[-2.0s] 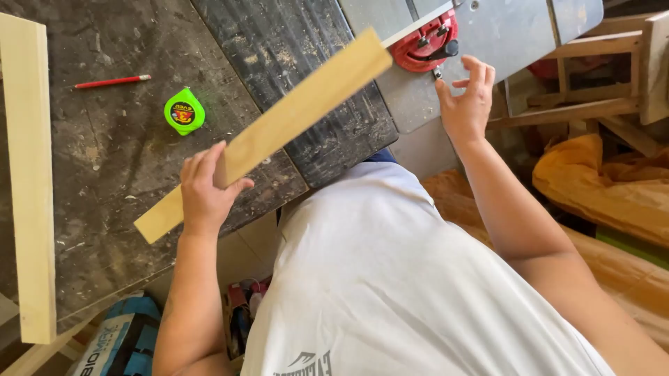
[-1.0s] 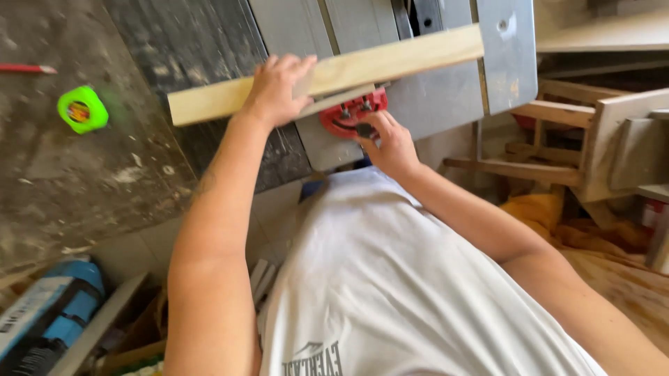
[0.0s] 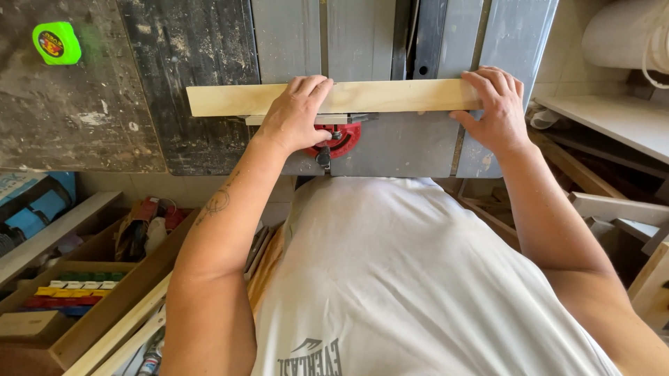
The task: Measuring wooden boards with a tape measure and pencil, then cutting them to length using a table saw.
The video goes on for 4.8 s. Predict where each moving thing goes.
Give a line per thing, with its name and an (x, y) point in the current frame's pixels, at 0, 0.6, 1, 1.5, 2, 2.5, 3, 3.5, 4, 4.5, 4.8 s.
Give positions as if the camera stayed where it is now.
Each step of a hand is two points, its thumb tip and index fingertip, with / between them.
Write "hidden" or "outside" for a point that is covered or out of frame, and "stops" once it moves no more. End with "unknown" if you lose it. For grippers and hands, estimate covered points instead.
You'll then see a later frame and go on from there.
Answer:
medium-length pale wooden board: (340, 97) (340, 88) (339, 80) (339, 69) (339, 65) (338, 59) (334, 44) (325, 26) (284, 39) (290, 109) (293, 109)
short pale wooden block: hidden hidden hidden hidden hidden hidden hidden hidden (474, 39) (501, 38) (503, 34)
red miter gauge: (329, 137) (330, 129) (330, 122) (330, 112) (330, 109) (330, 105) (330, 93) (329, 77) (328, 88) (326, 149) (328, 142)
left hand: (329, 136)/(331, 82) (320, 119)/(333, 71) (320, 114)/(332, 63) (318, 100)/(340, 61) (319, 96)/(338, 57) (320, 91)/(339, 53) (316, 74)/(340, 37) (317, 61)/(339, 17) (316, 75)/(335, 30) (303, 132)/(314, 98) (232, 123)/(246, 90)
right hand: (451, 115)/(464, 75) (444, 104)/(461, 73) (442, 95)/(458, 62) (445, 82)/(462, 49) (446, 78)/(463, 44) (446, 71)/(465, 37) (449, 57)/(467, 21) (448, 37)/outside (480, 61)/(500, 18) (491, 81)/(534, 48) (417, 140)/(420, 143)

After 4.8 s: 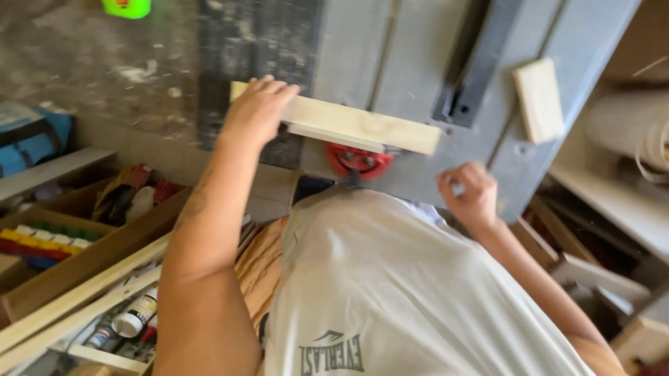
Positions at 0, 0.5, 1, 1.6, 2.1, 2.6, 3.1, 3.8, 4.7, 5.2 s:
medium-length pale wooden board: (334, 119) (206, 114) (16, 139) outside hidden hidden hidden hidden hidden hidden
long pale wooden board with a knot: (78, 313) (78, 313) (78, 313) (78, 313) (78, 313) (72, 333) (93, 335) outside (135, 133) (129, 69)
left hand: (274, 118)/(296, 92) (134, 148)/(123, 117) (7, 213)/outside (11, 208)/(9, 200) (47, 214)/(47, 211) (50, 318)/(46, 338) (60, 330)/(63, 339) outside outside outside
right hand: (443, 176)/(446, 179) (237, 206)/(241, 206) (67, 145)/(11, 129) outside unknown

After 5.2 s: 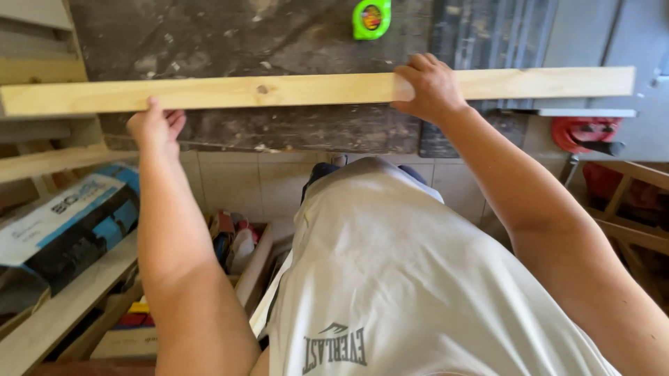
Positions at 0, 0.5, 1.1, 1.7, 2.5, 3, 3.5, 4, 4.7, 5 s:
long pale wooden board with a knot: (319, 89) (336, 108) stops
green tape measure: (371, 19) (371, 19) (431, 138) (367, 139) (320, 90) (326, 93) (325, 96) (326, 97) (330, 96) (324, 96)
red pencil: hidden hidden outside (332, 118) outside outside (45, 40) (110, 56) (114, 64) (136, 57)
left hand: (152, 95)/(160, 99) (283, 17)/outside (356, 6)/outside (349, 146)/(339, 141) (21, 95)/(14, 92) (20, 86)/(18, 84) (89, 54)/(84, 31) (174, 75)/(185, 79) (190, 83)/(187, 87) (200, 79)/(199, 80)
right hand: (395, 102)/(396, 69) (362, 52)/outside (419, 146)/(412, 125) (362, 161)/(355, 131) (306, 85)/(321, 92) (313, 85)/(324, 90) (311, 85)/(321, 91) (312, 87)/(324, 92) (324, 91)/(331, 95) (315, 87)/(325, 94)

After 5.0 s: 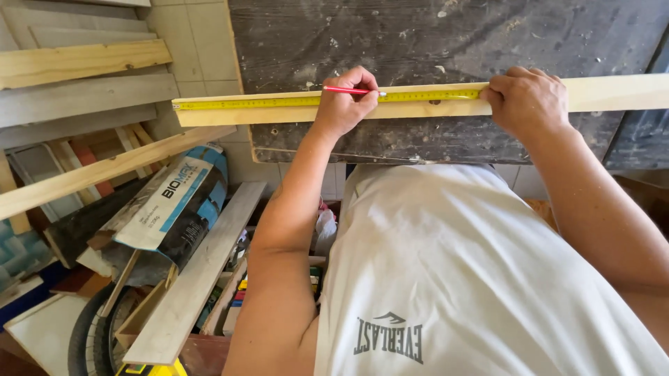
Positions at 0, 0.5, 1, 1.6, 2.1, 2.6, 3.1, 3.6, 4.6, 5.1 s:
long pale wooden board with a knot: (465, 99) (465, 99) (465, 99) (465, 99) (465, 99) (465, 99) (465, 99) (465, 99) (465, 99) (492, 108)
green tape measure: (500, 100) (498, 101) (498, 101) (499, 101) (499, 102) (499, 101) (499, 101) (500, 101) (495, 52) (499, 52)
red pencil: (353, 91) (352, 54) (362, 81) (353, 95) (358, 93) (360, 92) (360, 93) (359, 92) outside (375, 22)
left hand: (375, 93)/(375, 95) (357, 70)/(348, 31) (367, 82)/(383, 86) (379, 93)/(368, 95) (376, 93)/(379, 93) (377, 92)/(380, 93) (378, 92)/(380, 94) (378, 92)/(381, 92) (360, 19)/outside (328, 144)/(327, 115)
right hand: (487, 89)/(492, 94) (485, 88)/(489, 95) (483, 87)/(488, 94) (485, 87)/(491, 96) (483, 89)/(490, 96) (484, 87)/(489, 95) (485, 88)/(489, 95) (484, 89)/(489, 94) (468, 30)/(502, 5) (531, 145)/(547, 111)

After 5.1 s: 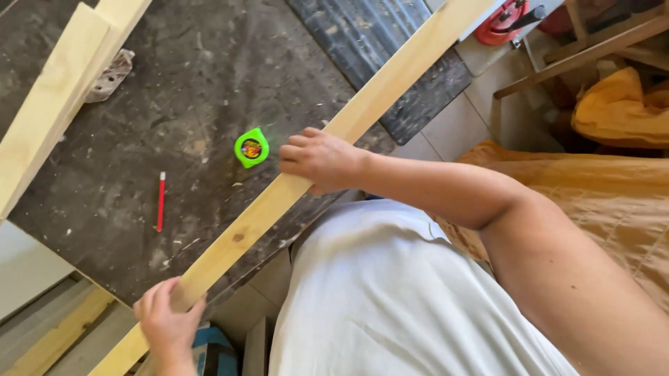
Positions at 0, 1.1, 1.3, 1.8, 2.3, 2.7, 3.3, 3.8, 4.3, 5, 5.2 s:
long pale wooden board with a knot: (319, 157) outside outside outside outside outside outside outside outside outside outside
red miter gauge: (504, 21) (504, 21) (504, 21) (504, 21) (504, 21) (504, 21) (501, 12) (507, 6) (499, 9) outside outside
left hand: (201, 294)/(177, 282) (427, 32)/outside (423, 24)/outside (441, 29)/outside (441, 31)/(421, 5) (445, 29)/outside (495, 11)/outside (501, 12)/outside outside outside outside
right hand: (313, 187)/(290, 169) outside outside outside outside outside outside (559, 5)/outside (522, 18)/(515, 13) outside outside

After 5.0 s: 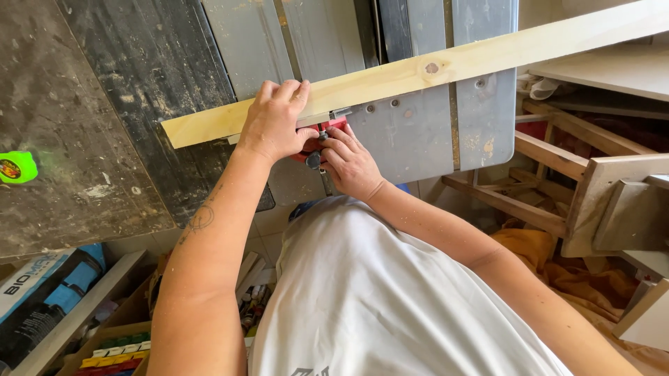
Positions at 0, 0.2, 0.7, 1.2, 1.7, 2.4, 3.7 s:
long pale wooden board with a knot: (465, 61) (466, 56) (464, 51) (465, 43) (462, 41) (462, 34) outside
red miter gauge: (318, 137) (318, 134) (316, 130) (314, 121) (315, 123) (312, 119) (306, 94)
left hand: (314, 131)/(308, 86) (314, 128)/(307, 82) (314, 124)/(306, 78) (313, 119)/(309, 76) (315, 120)/(308, 73) (312, 116)/(305, 68) (306, 93)/(299, 44)
right hand: (316, 165)/(320, 154) (314, 162)/(320, 150) (315, 157)/(320, 145) (314, 150)/(320, 139) (450, 67)/(444, 25) (448, 59)/(443, 18) (448, 36)/outside

